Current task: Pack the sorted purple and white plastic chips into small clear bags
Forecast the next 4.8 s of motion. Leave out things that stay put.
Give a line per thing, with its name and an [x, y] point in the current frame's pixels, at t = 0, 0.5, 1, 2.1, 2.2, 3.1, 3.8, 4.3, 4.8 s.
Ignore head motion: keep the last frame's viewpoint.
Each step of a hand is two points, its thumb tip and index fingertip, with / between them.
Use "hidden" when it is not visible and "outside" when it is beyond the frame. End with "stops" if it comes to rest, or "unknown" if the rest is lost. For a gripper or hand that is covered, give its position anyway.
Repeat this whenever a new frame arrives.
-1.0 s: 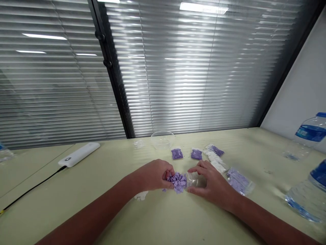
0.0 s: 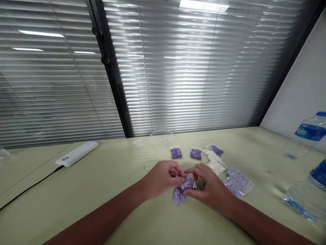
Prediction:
pile of purple plastic chips: [182, 189] [180, 187] [180, 187] [184, 184] [185, 185] [187, 185] [187, 182] [187, 185] [181, 188]
left hand: [186, 180]/[184, 180] [153, 161]/[149, 161] [159, 170]/[150, 166] [182, 186]/[181, 184] [182, 184]/[182, 181] [181, 180]/[193, 181] [189, 182]/[185, 176] [187, 179]/[186, 183] [182, 171]/[190, 172]
right hand: [184, 192]/[186, 178] [187, 189]/[187, 174] [187, 189]/[188, 176] [188, 195]/[186, 177] [187, 195]/[186, 178] [186, 191]/[189, 179] [188, 187]/[188, 171] [186, 190]/[187, 174] [190, 182]/[188, 168]

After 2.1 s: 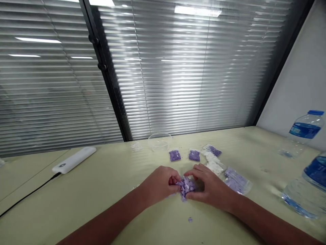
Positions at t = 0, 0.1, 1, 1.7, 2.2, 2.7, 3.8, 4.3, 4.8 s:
small clear zip bag: [194, 185] [194, 186] [194, 184] [191, 180] [192, 183] [191, 178] [194, 186] [197, 185] [198, 190]
left hand: [181, 189]/[181, 187] [181, 187]/[182, 184] [180, 183]/[192, 183] [187, 185]/[183, 179] [186, 182]/[185, 186] [180, 174]/[189, 174] [172, 205]/[173, 184] [181, 195]/[181, 178] [187, 199]/[185, 193]
right hand: [188, 198]/[185, 179] [187, 198]/[185, 180] [185, 194]/[188, 181] [187, 190]/[187, 173] [186, 193]/[185, 176] [189, 184]/[187, 170] [186, 199]/[184, 181] [192, 192]/[194, 180] [196, 202]/[195, 188]

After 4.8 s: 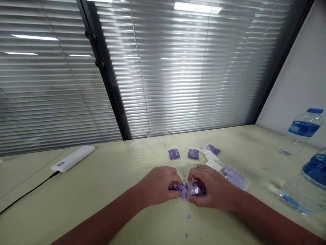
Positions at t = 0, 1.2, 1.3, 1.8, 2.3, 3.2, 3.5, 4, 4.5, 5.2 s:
small clear zip bag: [197, 189] [196, 188] [195, 189] [191, 188] [191, 182] [192, 179] [192, 182] [192, 183] [193, 178] [192, 176]
left hand: [186, 197]/[184, 191] [172, 194]/[166, 185] [176, 192]/[169, 187] [178, 189]/[170, 184] [178, 181]/[172, 180] [182, 193]/[178, 190] [178, 185]/[176, 186] [190, 177]/[187, 179] [163, 171]/[157, 170] [191, 199]/[181, 188]
right hand: [195, 200]/[193, 186] [192, 199]/[190, 183] [190, 202]/[188, 184] [184, 200]/[183, 182] [185, 189]/[184, 175] [189, 182]/[187, 172] [187, 189]/[186, 176] [187, 189]/[187, 177] [188, 182]/[188, 174] [189, 182]/[188, 170]

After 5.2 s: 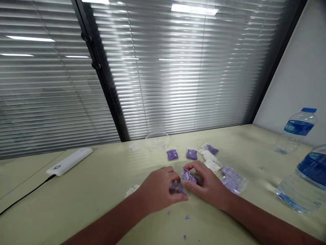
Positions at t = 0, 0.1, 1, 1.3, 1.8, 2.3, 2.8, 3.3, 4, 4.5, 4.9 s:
small clear zip bag: [191, 177] [191, 176] [194, 178] [191, 175] [179, 182] [178, 191] [168, 188] [151, 191] [147, 186] [142, 185] [148, 185]
pile of purple plastic chips: [178, 189] [178, 188] [172, 186] [172, 186] [172, 186] [172, 186] [172, 186] [172, 186] [167, 209] [172, 205] [176, 203]
left hand: [190, 199]/[179, 189] [187, 196]/[181, 193] [178, 161]/[178, 167] [188, 174]/[190, 179] [184, 180]/[190, 177] [179, 169]/[192, 198] [166, 169]/[183, 174] [148, 178]/[161, 169] [143, 176]/[157, 168] [139, 175]/[151, 167] [143, 171]/[159, 169]
right hand: [187, 183]/[186, 171] [187, 182]/[186, 169] [192, 169]/[185, 165] [197, 165]/[183, 162] [191, 182]/[184, 174] [189, 188]/[180, 183] [191, 185]/[183, 172] [185, 194]/[177, 181] outside/[158, 198] [156, 205]/[156, 203] [182, 185]/[178, 183]

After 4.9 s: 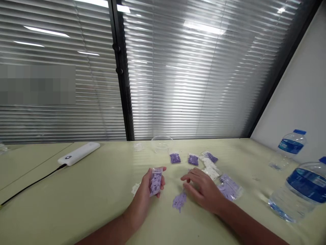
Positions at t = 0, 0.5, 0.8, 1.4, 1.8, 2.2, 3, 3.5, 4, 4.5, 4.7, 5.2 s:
small clear zip bag: [156, 182] [166, 182] [166, 182] [169, 181] [176, 194] [180, 199] [174, 185] [162, 182] [164, 180] stops
pile of purple plastic chips: [179, 201] [181, 201] [177, 196] [179, 193] [185, 190] [184, 188] [179, 196] [179, 196] [178, 196] [177, 201] stops
left hand: [154, 167]/[165, 168] [164, 177]/[170, 173] [164, 176]/[171, 173] [171, 182]/[175, 181] [183, 200]/[181, 186] [186, 206]/[185, 192] [174, 185]/[177, 177] [157, 171]/[168, 175] [164, 172]/[169, 175] stops
right hand: [186, 185]/[182, 183] [177, 207]/[190, 197] [175, 197]/[182, 202] [183, 186]/[193, 196] [183, 179]/[191, 194] [184, 188]/[192, 199] [191, 174]/[189, 175] [191, 180]/[189, 178] [184, 191]/[180, 179] [194, 201]/[180, 190] [187, 191]/[185, 189] [190, 207]/[182, 199]

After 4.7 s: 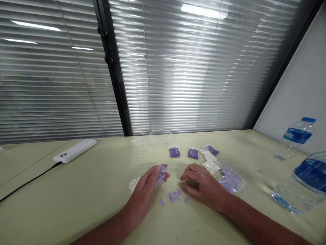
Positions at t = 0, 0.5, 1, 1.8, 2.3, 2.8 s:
small clear zip bag: [161, 176] [161, 175] [162, 175] [169, 178] [172, 185] [165, 173]
left hand: [159, 166]/[165, 165] [160, 168]/[166, 168] [160, 167]/[166, 169] [173, 181]/[173, 170] [177, 188]/[177, 172] [167, 174]/[168, 165]
right hand: [185, 185]/[183, 183] [189, 202]/[180, 194] [178, 211]/[171, 193] [185, 180]/[184, 184] [188, 181]/[179, 179] [178, 204]/[175, 200]

